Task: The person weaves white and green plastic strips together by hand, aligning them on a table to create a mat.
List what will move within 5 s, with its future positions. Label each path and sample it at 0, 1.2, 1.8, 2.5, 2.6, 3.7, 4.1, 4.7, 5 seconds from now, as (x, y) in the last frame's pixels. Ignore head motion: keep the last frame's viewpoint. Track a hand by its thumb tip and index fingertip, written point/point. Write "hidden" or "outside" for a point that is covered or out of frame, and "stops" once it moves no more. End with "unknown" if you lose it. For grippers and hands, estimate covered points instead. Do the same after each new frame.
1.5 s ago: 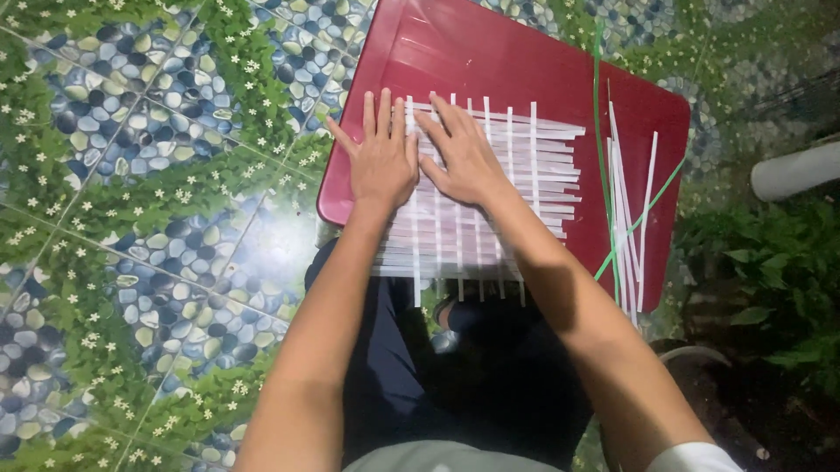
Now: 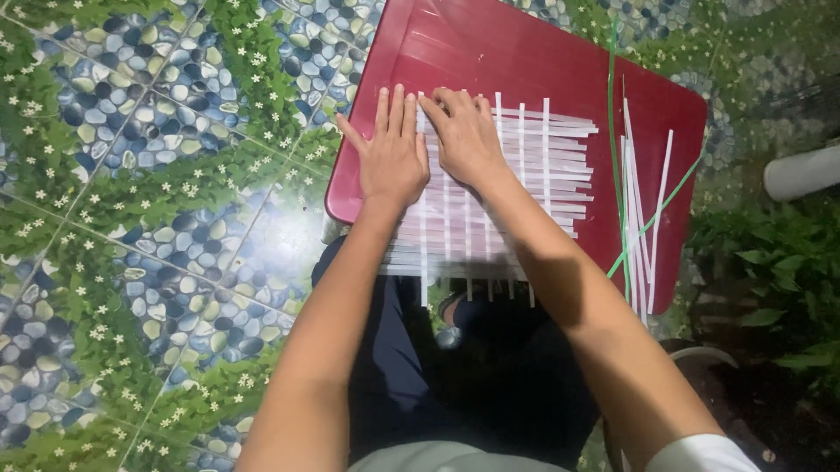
left hand: (423, 131)/(411, 92) (421, 132)/(414, 92) (420, 134)/(414, 92) (420, 136)/(413, 100) (421, 137)/(412, 102) (420, 139)/(412, 109) stops
right hand: (444, 125)/(421, 97) (478, 142)/(490, 109) (480, 120)/(475, 111) (483, 121)/(475, 110) (484, 121)/(476, 110) (485, 124)/(475, 111) (486, 123)/(476, 111) (547, 143)/(567, 108) (531, 150)/(543, 117)

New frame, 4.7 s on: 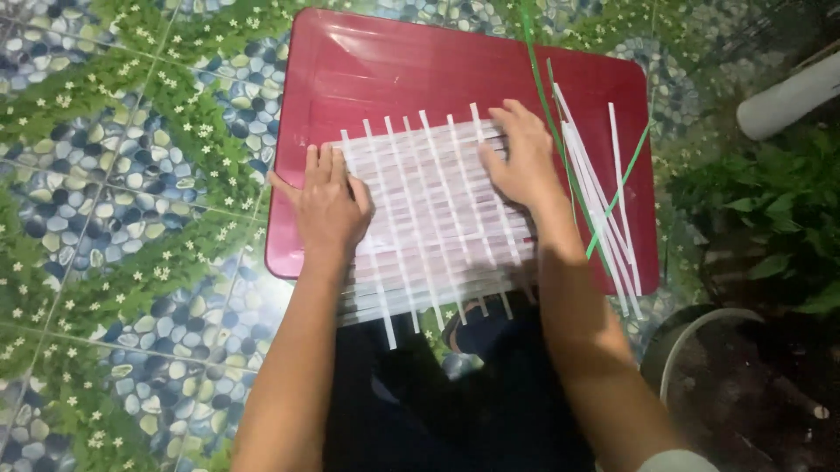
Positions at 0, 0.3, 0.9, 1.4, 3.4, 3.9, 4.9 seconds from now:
woven white strip mat: (427, 219) (424, 224) (425, 222) (420, 185) (433, 181) stops
green plastic strip: (560, 151) (560, 151) (560, 151) (560, 151) (560, 151) (588, 200) (631, 201)
left hand: (349, 181)/(340, 152) (352, 183)/(342, 154) (354, 184)/(345, 153) (363, 145)/(361, 106) (484, 364)/(476, 369) (492, 378)/(498, 367) (464, 228)/(445, 186)
right hand: (482, 152)/(493, 112) (471, 162)/(474, 127) (457, 182)/(474, 140) (447, 162)/(468, 122) (597, 216)/(593, 211) (590, 211)/(598, 213) (639, 211)/(633, 212)

